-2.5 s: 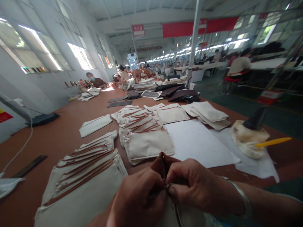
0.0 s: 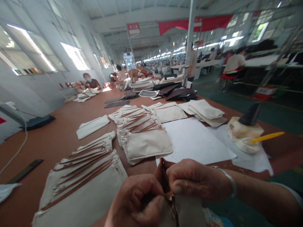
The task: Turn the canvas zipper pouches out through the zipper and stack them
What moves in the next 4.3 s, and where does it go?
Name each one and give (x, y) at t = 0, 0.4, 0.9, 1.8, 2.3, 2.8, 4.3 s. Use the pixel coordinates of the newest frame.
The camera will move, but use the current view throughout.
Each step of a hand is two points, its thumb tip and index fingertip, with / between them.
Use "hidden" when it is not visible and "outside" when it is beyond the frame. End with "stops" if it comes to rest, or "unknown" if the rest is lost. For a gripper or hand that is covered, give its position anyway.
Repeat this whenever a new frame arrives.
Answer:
cream canvas zipper pouch: (178, 207) (183, 211) (170, 204) (156, 194) (163, 193) (168, 195) (174, 202)
right hand: (175, 187)/(181, 198) (171, 202)/(186, 201) (177, 162)/(170, 157) (171, 176)/(164, 168) (169, 191)/(170, 188) (166, 189)/(169, 185) (176, 179)/(172, 185)

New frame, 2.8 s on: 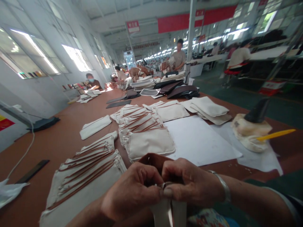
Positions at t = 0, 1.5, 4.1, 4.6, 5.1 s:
cream canvas zipper pouch: (168, 203) (174, 210) hidden (199, 111) (199, 111)
cream canvas zipper pouch: (84, 197) (84, 197) (84, 197) (78, 220) hidden
left hand: (166, 195)/(164, 196) (165, 196)/(162, 201) (104, 165)/(102, 164) (113, 176)/(110, 179) unknown
right hand: (167, 194)/(170, 188) (178, 184)/(174, 189) unknown

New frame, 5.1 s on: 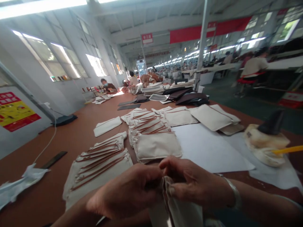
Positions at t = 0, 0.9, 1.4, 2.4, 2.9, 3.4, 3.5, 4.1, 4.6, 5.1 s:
cream canvas zipper pouch: (175, 207) (166, 182) (168, 179) (175, 177) (172, 177) (161, 191) (156, 184) (167, 182) (171, 178) (173, 176)
right hand: (170, 195)/(160, 178) (171, 183)/(169, 177) (176, 179)/(170, 179) (177, 185)/(184, 192) (182, 170)/(173, 166) unknown

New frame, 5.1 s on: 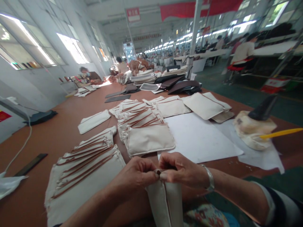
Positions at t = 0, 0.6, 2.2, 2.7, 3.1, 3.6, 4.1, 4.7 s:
cream canvas zipper pouch: (165, 201) (167, 202) (166, 212) (199, 122) (206, 102) stops
cream canvas zipper pouch: (86, 189) (86, 189) (86, 189) (86, 189) (92, 195) (150, 219) (155, 226) outside
left hand: (160, 177)/(159, 183) (157, 178)/(160, 185) (161, 191)/(150, 205) (121, 151)/(121, 142) (113, 160)/(110, 158) (144, 206)/(151, 198) (141, 195)/(145, 210) (155, 202)/(146, 200)
right hand: (164, 176)/(165, 174) (170, 176)/(163, 177) (172, 182)/(172, 184) unknown

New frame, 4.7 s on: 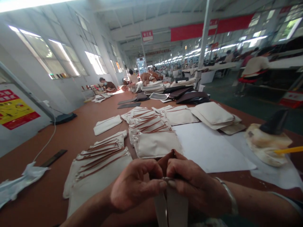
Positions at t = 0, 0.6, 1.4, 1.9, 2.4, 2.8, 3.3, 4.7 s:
cream canvas zipper pouch: (170, 202) (175, 199) (177, 204) (179, 207) (180, 205) (181, 204) (182, 207) (192, 204)
left hand: (168, 185)/(160, 185) (173, 181)/(166, 189) (175, 195)/(167, 190) (175, 192)/(170, 194) (178, 191)/(172, 194) (179, 191)/(170, 194) (175, 190)/(171, 194) (178, 204)/(166, 206)
right hand: (171, 182)/(174, 185) (176, 181)/(175, 183) (180, 195)/(177, 187) (178, 189)/(175, 187) (179, 186)/(177, 188) (179, 186)/(179, 187) (181, 187)/(177, 187) (189, 167)/(189, 195)

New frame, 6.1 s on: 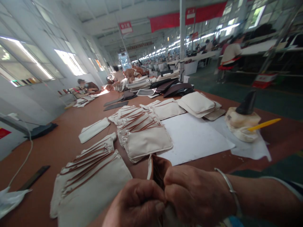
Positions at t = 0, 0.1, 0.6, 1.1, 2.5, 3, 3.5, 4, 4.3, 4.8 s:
cream canvas zipper pouch: (165, 203) (165, 204) (165, 204) (157, 203) (164, 190) (152, 200) (160, 192) (166, 195) (159, 197) (170, 197)
left hand: (165, 205)/(164, 215) (163, 200)/(161, 210) (162, 204)/(157, 211) (148, 195)/(156, 195) (145, 159)/(151, 175) (154, 191)/(150, 189) (162, 182)/(157, 192) (161, 187)/(155, 195) (155, 177)/(157, 192) (162, 193)/(156, 202)
right hand: (173, 206)/(178, 213) (178, 207)/(178, 207) (167, 196)/(173, 202) (168, 184)/(176, 189) (156, 189)/(167, 171) (160, 188)/(161, 176) (163, 175)/(167, 180) (165, 184)/(165, 183) (167, 188)/(166, 194) (165, 166)/(171, 183)

